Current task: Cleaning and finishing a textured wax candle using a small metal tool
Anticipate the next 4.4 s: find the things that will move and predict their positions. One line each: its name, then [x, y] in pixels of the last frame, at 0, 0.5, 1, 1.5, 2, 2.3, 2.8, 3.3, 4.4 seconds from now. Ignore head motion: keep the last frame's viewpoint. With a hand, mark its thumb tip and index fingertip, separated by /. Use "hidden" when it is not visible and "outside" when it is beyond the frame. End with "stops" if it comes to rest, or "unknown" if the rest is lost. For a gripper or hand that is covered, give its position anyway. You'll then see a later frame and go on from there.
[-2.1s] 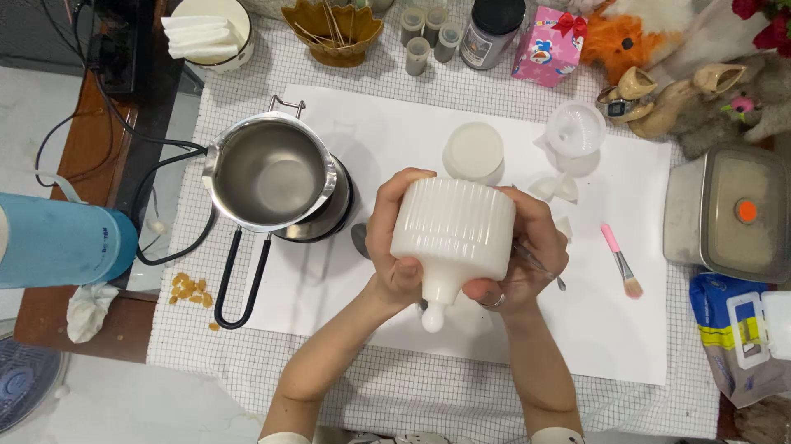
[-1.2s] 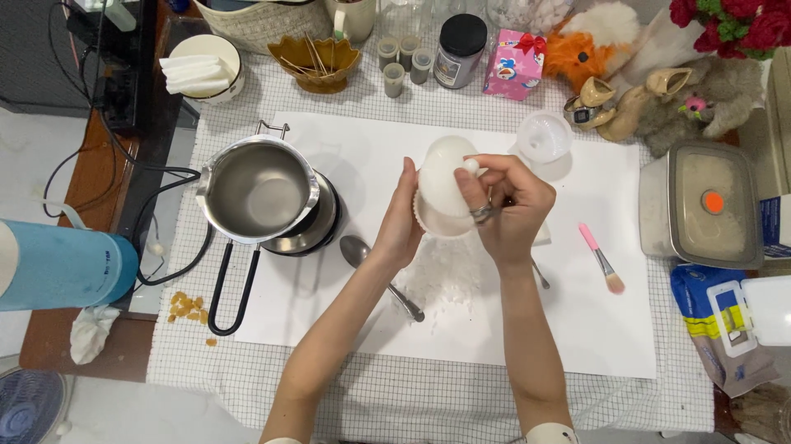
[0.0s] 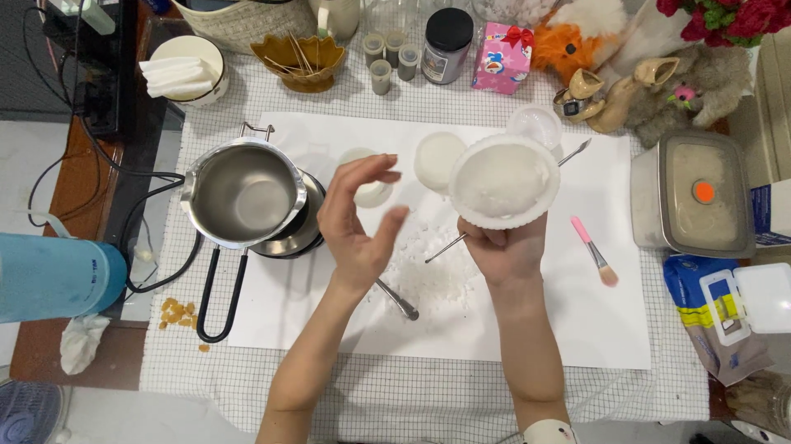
white ribbed wax lid with knob: [503, 181] [410, 212] [412, 217] [419, 221] [388, 249] [424, 243] [396, 234] [421, 251] [408, 193]
thin metal carving tool: [460, 239] [466, 235] [485, 222] [489, 243] [454, 275] [467, 242] [472, 249] [467, 230] [449, 205]
left hand: [414, 210]/[384, 157] [444, 278]/[371, 166] [430, 266]/[380, 154] [417, 279]/[398, 157] [337, 215]/[400, 210] [422, 316]/[441, 208] [359, 262]/[443, 210] [378, 188]/[431, 244] [431, 194]/[416, 164]
right hand: [513, 183]/[511, 197] [462, 204]/[452, 160] [489, 219]/[497, 223] [497, 235]/[507, 237] [450, 273]/[479, 271] [469, 233]/[501, 238] [475, 242]/[498, 249] [473, 223]/[488, 234] [467, 205]/[466, 217]

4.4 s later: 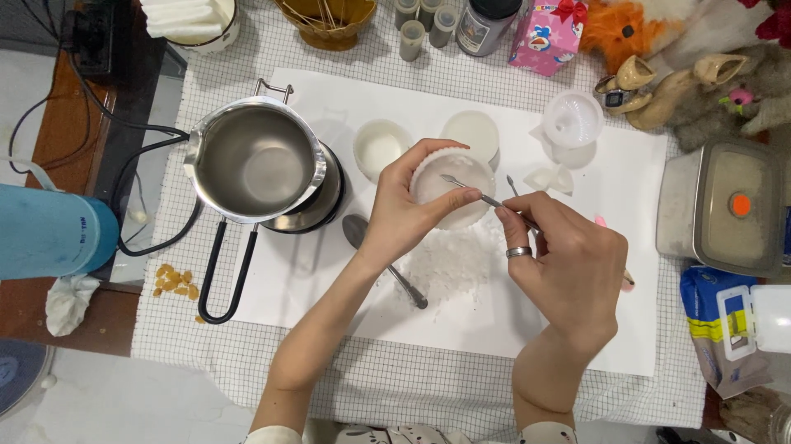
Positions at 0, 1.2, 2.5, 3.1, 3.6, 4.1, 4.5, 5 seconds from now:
white ribbed wax lid with knob: [452, 186] [436, 177] [440, 185] [435, 186] [435, 183] [431, 183] [427, 180] [422, 174]
thin metal carving tool: [494, 203] [479, 192] [481, 191] [473, 185] [473, 190] [468, 186] [466, 183] [456, 178]
left hand: [480, 191]/[465, 154] [466, 181]/[442, 148] [471, 181]/[450, 166] [465, 172]/[444, 165] [465, 180]/[448, 160] [460, 173]/[438, 164] [461, 169]/[437, 161] [451, 160]/[429, 154]
right hand: [515, 206]/[513, 220] [490, 195]/[494, 213] [491, 192]/[497, 213] [483, 188]/[491, 209] [482, 192]/[491, 216] [479, 187]/[488, 208] [476, 185]/[483, 204] [460, 182]/[469, 197]

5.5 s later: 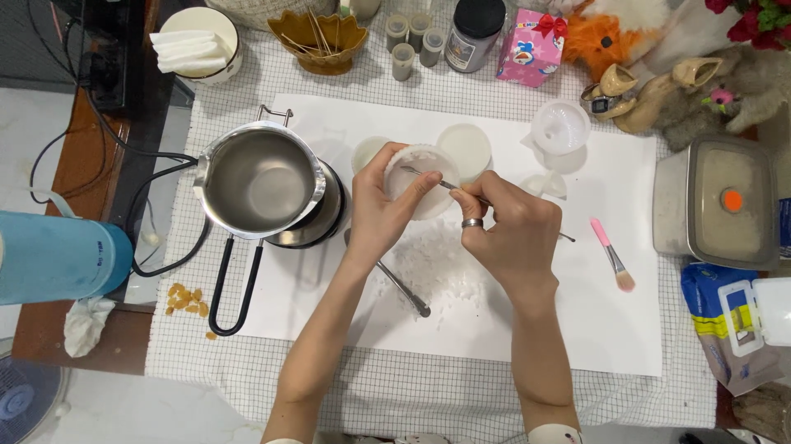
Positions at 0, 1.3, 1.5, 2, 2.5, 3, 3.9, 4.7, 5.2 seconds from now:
thin metal carving tool: [450, 186] [447, 181] [445, 178] [447, 182] [458, 181] [466, 186] [449, 179] [448, 179] [458, 182]
left hand: [442, 172]/[428, 158] [436, 164]/[424, 155] [435, 159]/[421, 152] [437, 164]/[419, 154] [441, 174]/[418, 142] [454, 178]/[440, 153] [436, 167]/[416, 157] [441, 166]/[423, 141] [445, 169]/[431, 158]
right hand: [457, 186]/[468, 206] [453, 183]/[464, 204] [454, 180]/[462, 204] [452, 182]/[463, 197] [463, 181]/[474, 197] [481, 187]/[487, 211] [461, 177]/[468, 200] [458, 180]/[467, 200] [469, 184]/[477, 205]

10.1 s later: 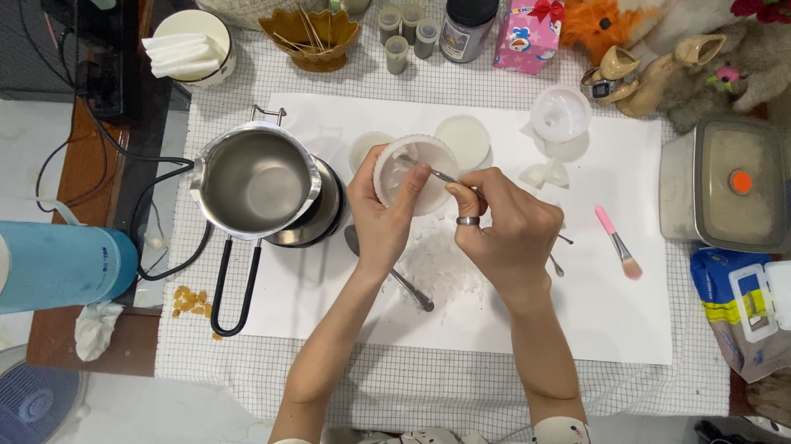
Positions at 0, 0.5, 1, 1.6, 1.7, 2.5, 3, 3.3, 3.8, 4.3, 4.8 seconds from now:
white ribbed wax lid with knob: [415, 175] [402, 175] [418, 179] [429, 182] [429, 187] [412, 188] [416, 188] [414, 187] [410, 190] [412, 193] [418, 189]
thin metal carving tool: [447, 179] [458, 184] [453, 204] [470, 192] [466, 194] [453, 184] stops
left hand: [425, 164]/[415, 154] [426, 202]/[409, 148] [417, 207]/[415, 128] [446, 191]/[430, 135] [440, 184]/[425, 147] [438, 174]/[423, 168] [441, 177]/[426, 164] [440, 174]/[423, 166] [438, 173]/[421, 170] [434, 169]/[421, 176] [436, 172]/[427, 167]
right hand: [455, 177]/[464, 195] [469, 180]/[475, 194] [461, 204]/[471, 216] [481, 193]/[489, 209] [477, 197]/[486, 214] [471, 178]/[477, 208] stops

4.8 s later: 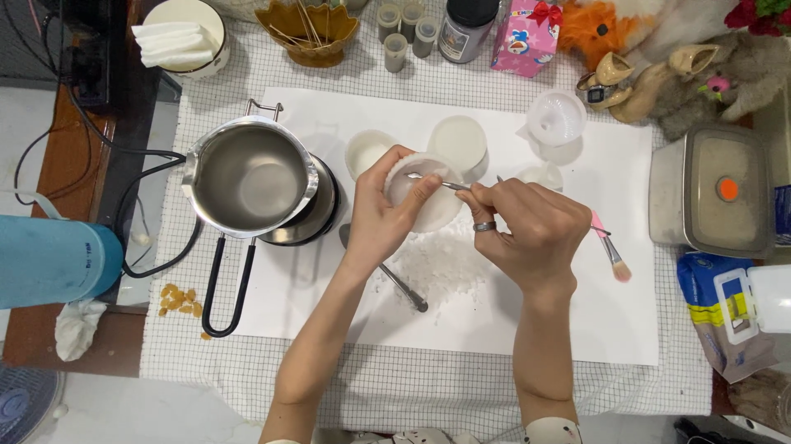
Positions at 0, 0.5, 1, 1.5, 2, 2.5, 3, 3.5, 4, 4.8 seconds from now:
white ribbed wax lid with knob: [424, 191] [418, 193] [413, 190] [407, 179] [429, 173] [406, 167] [435, 178] [410, 177] [399, 178] [399, 172]
thin metal carving tool: [459, 187] [456, 186] [451, 183] [441, 178] [450, 188] [445, 179] [472, 192] [452, 184] [441, 176] [434, 181]
left hand: [443, 175]/[434, 169] [444, 173]/[429, 176] [437, 169]/[423, 172] [428, 157]/[413, 162] [431, 170]/[432, 142] [422, 161]/[399, 142] [460, 183]/[444, 132] [439, 168]/[418, 144] [428, 160]/[409, 150] [411, 161]/[391, 137]
right hand: [473, 182]/[480, 210] [475, 181]/[479, 211] [470, 178]/[474, 209] [453, 176]/[458, 202] [459, 184]/[466, 205] [455, 180]/[458, 199] [481, 188]/[493, 208] [469, 179]/[474, 209] [450, 175]/[460, 203] [445, 176]/[450, 201]

